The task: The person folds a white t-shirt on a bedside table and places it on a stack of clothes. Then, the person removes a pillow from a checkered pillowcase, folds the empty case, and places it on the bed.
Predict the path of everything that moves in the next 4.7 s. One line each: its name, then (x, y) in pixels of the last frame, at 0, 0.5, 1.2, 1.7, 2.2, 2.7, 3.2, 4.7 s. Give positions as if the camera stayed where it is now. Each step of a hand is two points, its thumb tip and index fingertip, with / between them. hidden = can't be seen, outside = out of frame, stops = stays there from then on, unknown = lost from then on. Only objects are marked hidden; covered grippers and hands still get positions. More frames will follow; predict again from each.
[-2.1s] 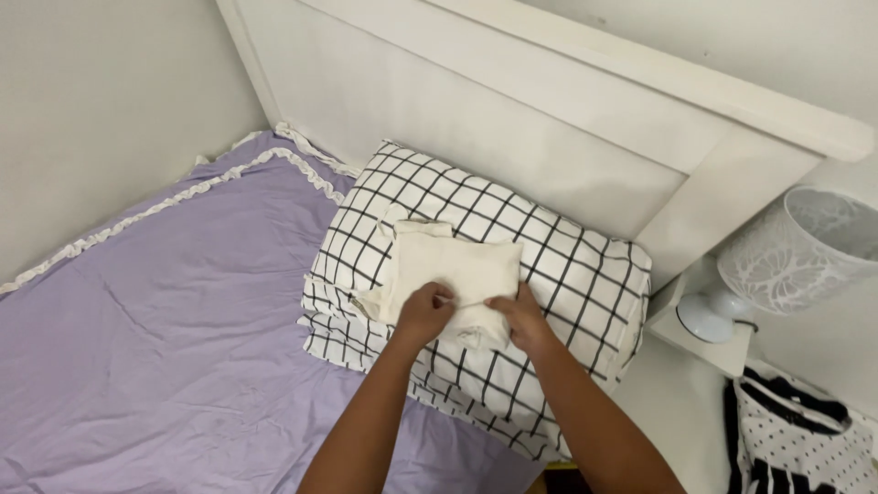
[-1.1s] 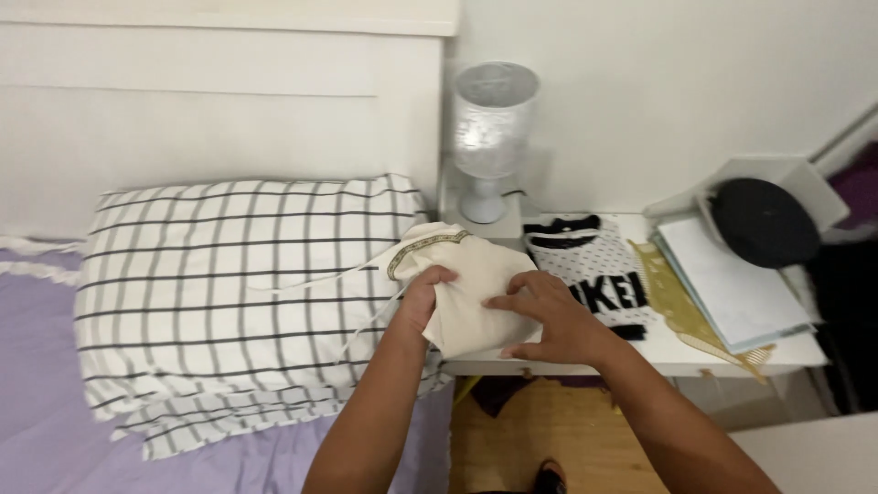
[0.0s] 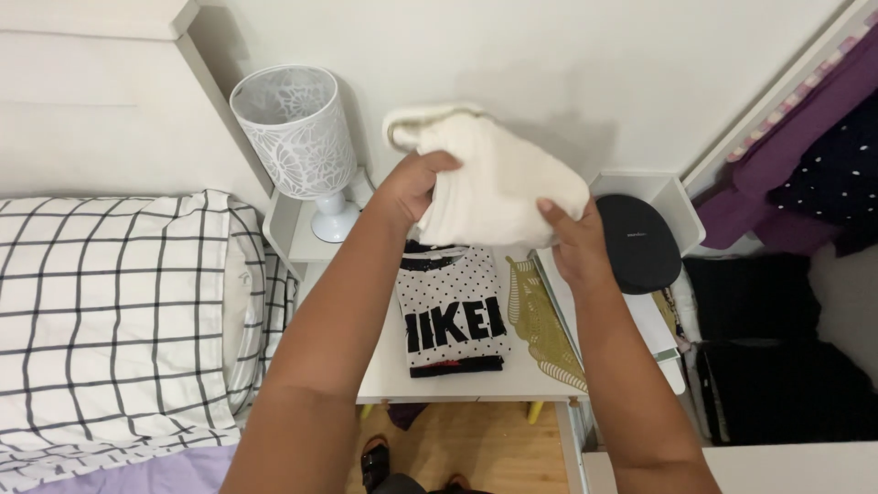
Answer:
cream-white folded top with gold trim: (494, 181) (449, 311) (442, 307) (440, 298) (453, 304) (454, 302) (465, 308) (465, 308)
left hand: (457, 166)/(468, 158) (429, 315)/(426, 320) (405, 323)/(384, 302) (407, 280)/(400, 263) (435, 268)/(420, 239) (428, 268)/(403, 245) (437, 334)/(429, 298) outside
right hand: (540, 202)/(550, 177) (484, 321)/(484, 313) (483, 308)/(498, 298) (431, 318)/(446, 270) (431, 343)/(444, 283) (433, 333)/(445, 282) (453, 334)/(458, 302) outside/(96, 475)

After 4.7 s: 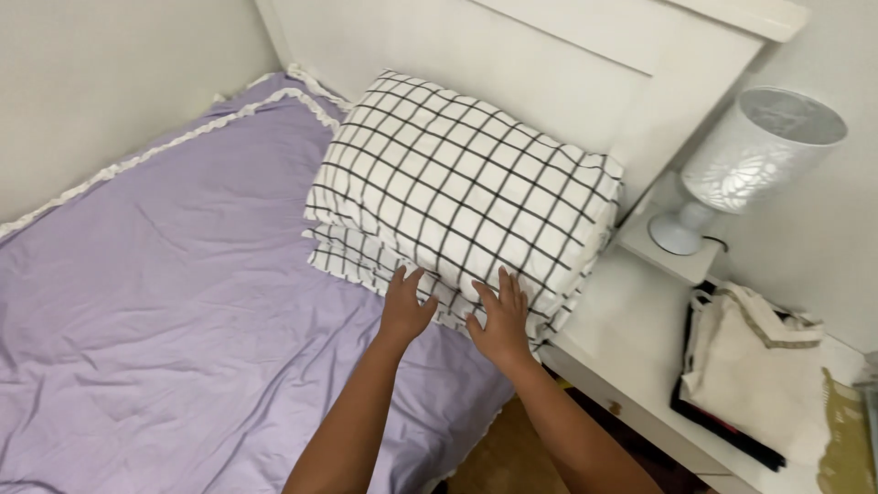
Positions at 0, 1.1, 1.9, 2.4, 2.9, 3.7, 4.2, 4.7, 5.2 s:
black-and-white checkered pillowcase: (464, 192) (464, 192) (453, 193) (422, 197) (290, 243) (284, 298) (270, 288) (315, 271) (337, 364)
white pillow with green logos: hidden hidden (533, 252) (481, 263) (376, 325) hidden hidden hidden (364, 297)
left hand: (436, 299)/(420, 269) (530, 268)/(520, 205) (468, 254)/(482, 233) (401, 278)/(401, 259) (333, 273)/(298, 215) (333, 277)/(301, 255) (332, 293)/(276, 255) (256, 244)/(198, 219) (298, 258)/(298, 279)
right hand: (468, 316)/(476, 283) (545, 235)/(581, 212) (562, 236)/(597, 245) (503, 227)/(533, 218) (372, 297)/(396, 250) (350, 311)/(349, 258) (342, 286)/(324, 249) (256, 235)/(222, 202) (345, 246)/(351, 245)

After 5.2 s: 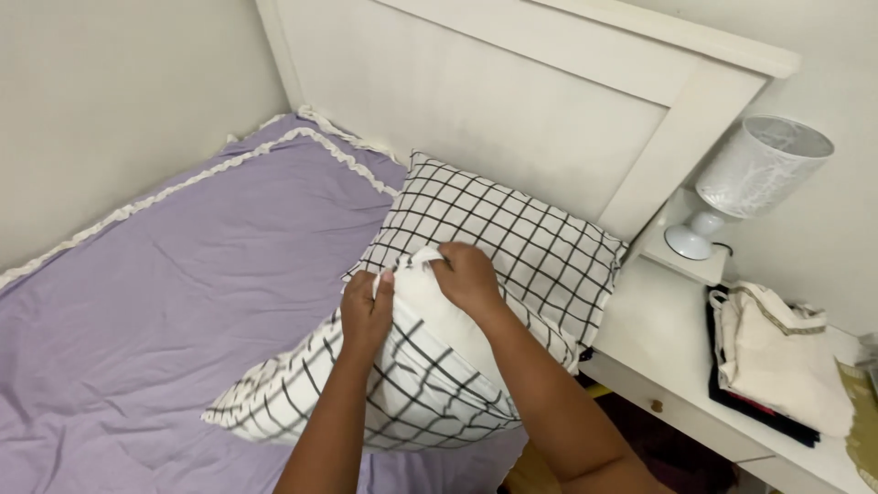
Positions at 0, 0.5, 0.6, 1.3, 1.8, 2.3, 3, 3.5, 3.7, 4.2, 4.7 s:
black-and-white checkered pillowcase: (398, 384) (401, 393) (394, 394) (384, 410) (398, 391) (389, 394) (365, 352) (365, 340) (366, 357) (366, 364) (375, 367)
white pillow with green logos: (446, 309) (425, 307) (417, 310) (424, 336) (441, 314) (399, 312) (416, 275) (385, 253) (382, 263) (370, 273) (370, 277)
left hand: (388, 273)/(382, 295) (368, 300)/(379, 310) (352, 305)/(364, 312) (345, 303)/(339, 302) (426, 333)/(397, 277) (374, 338)/(340, 308) (357, 268)/(315, 251) (347, 253)/(312, 233) (385, 265)/(359, 240) (318, 265)/(313, 247) (300, 303)/(309, 287)
right hand: (432, 260)/(433, 260) (445, 310)/(448, 279) (441, 316)/(457, 287) (453, 267)/(456, 282) (433, 266)/(439, 258) (457, 286)/(455, 271) (487, 259)/(476, 259) (477, 222)/(475, 205) (373, 293)/(376, 232) (374, 295)/(394, 263) (385, 292)/(408, 267)

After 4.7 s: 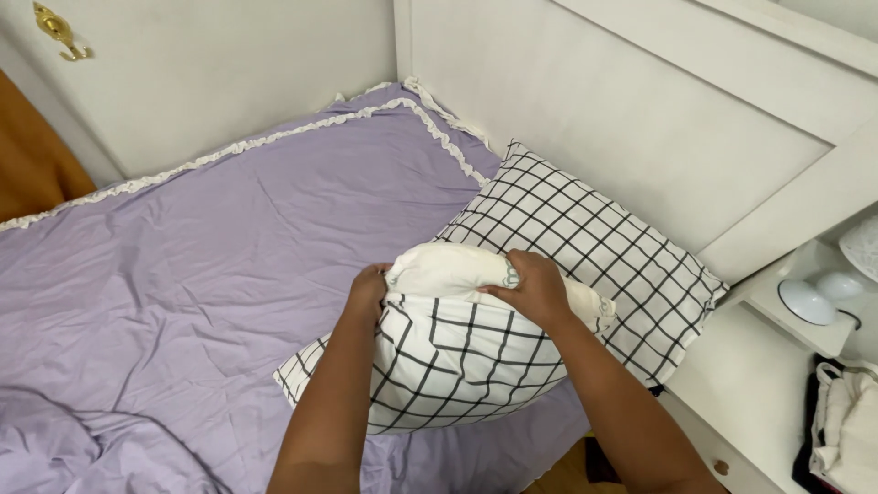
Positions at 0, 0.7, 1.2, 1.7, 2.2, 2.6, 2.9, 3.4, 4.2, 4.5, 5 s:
black-and-white checkered pillowcase: (439, 360) (444, 360) (403, 349) (401, 357) (383, 363) (360, 361) (363, 360) (350, 381) (348, 373) (381, 359) (398, 330)
white pillow with green logos: (466, 274) (461, 265) (424, 249) (417, 255) (402, 258) (378, 255) (380, 258) (378, 274) (394, 259) (415, 258) (477, 240)
left hand: (383, 278)/(393, 265) (395, 318)/(388, 285) (478, 323)/(473, 302) (449, 312)/(453, 312) (463, 317)/(459, 273) (482, 275)/(413, 227) (453, 277)/(416, 230) (442, 266)/(402, 228) (425, 280)/(381, 251) (350, 319)/(277, 318) (350, 298)/(311, 272)
right hand: (478, 293)/(507, 273) (481, 261)/(515, 253) (437, 244)/(471, 224) (521, 248)/(562, 235) (510, 278)/(497, 273) (483, 308)/(478, 276) (481, 318)/(479, 295) (487, 361)/(492, 357) (459, 287)/(477, 267) (480, 279)/(490, 256) (542, 279)/(553, 263)

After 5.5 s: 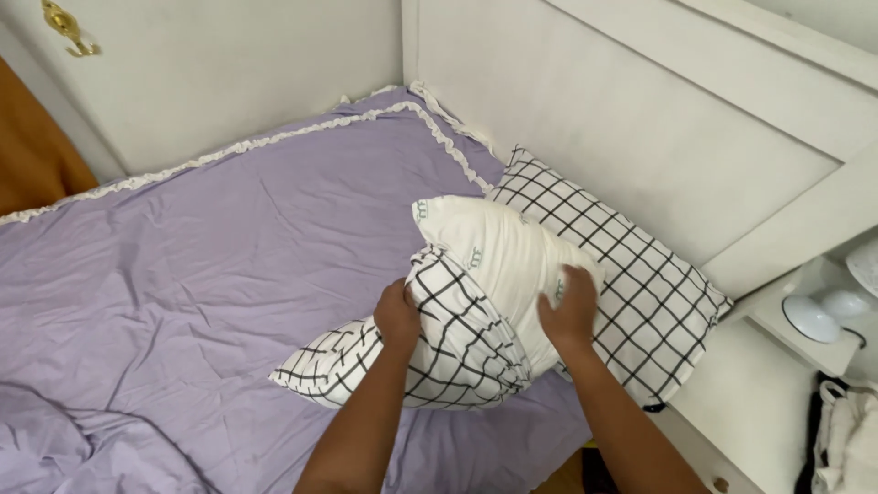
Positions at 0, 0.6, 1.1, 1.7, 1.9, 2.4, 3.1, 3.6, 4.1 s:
black-and-white checkered pillowcase: (432, 350) (414, 331) (362, 298) (371, 312) (376, 319) (383, 322) (322, 239) (316, 279) (335, 302)
white pillow with green logos: (508, 274) (549, 286) (489, 302) (503, 325) (499, 333) (527, 356) (471, 360) (461, 370) (478, 399)
left hand: (409, 288)/(409, 280) (392, 265)/(396, 258) (315, 230)/(315, 227) (362, 259)/(362, 253) (370, 270)/(370, 260) (405, 287)/(366, 281) (364, 230)/(358, 219) (333, 255)/(332, 241) (397, 286)/(393, 282)
right hand: (543, 294)/(565, 266) (444, 267)/(442, 225) (517, 247)/(544, 258) (556, 274)/(566, 268) (481, 271)/(474, 247) (430, 315)/(449, 294) (426, 292)/(437, 278) (457, 330)/(454, 311) (404, 306)/(418, 281)

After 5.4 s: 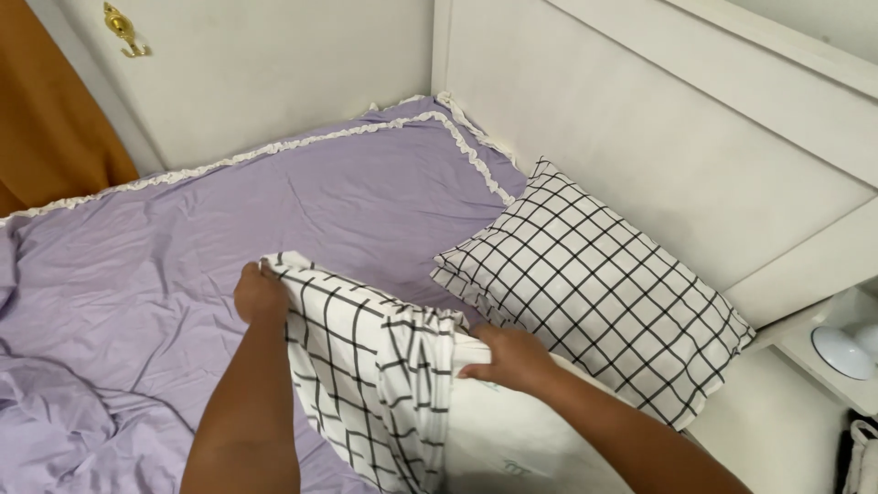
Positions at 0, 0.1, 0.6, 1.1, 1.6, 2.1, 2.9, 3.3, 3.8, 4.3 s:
black-and-white checkered pillowcase: (370, 377) (376, 383) (415, 356) (364, 334) (362, 331) (367, 379) (359, 345) (367, 401) (356, 407) (384, 432)
white pillow with green logos: (521, 432) (534, 430) (524, 426) (486, 427) (482, 424) (483, 411) (473, 418) (472, 412) (457, 365) (474, 355)
left hand: (264, 263)/(264, 277) (259, 279)/(259, 292) (439, 297)/(408, 257) (411, 303)/(407, 293) (382, 290)/(387, 278) (378, 272)/(376, 273) (412, 298)/(405, 287) (385, 293)/(377, 291) (326, 303)/(320, 306) (361, 306)/(388, 314)
right hand: (462, 377)/(472, 335) (476, 369)/(483, 344) (490, 327)/(485, 320) (445, 349)/(440, 344) (466, 370)/(462, 370) (492, 374)/(485, 363) (412, 348)/(426, 312) (436, 351)/(436, 329) (469, 287)/(475, 256) (521, 258)/(536, 240)

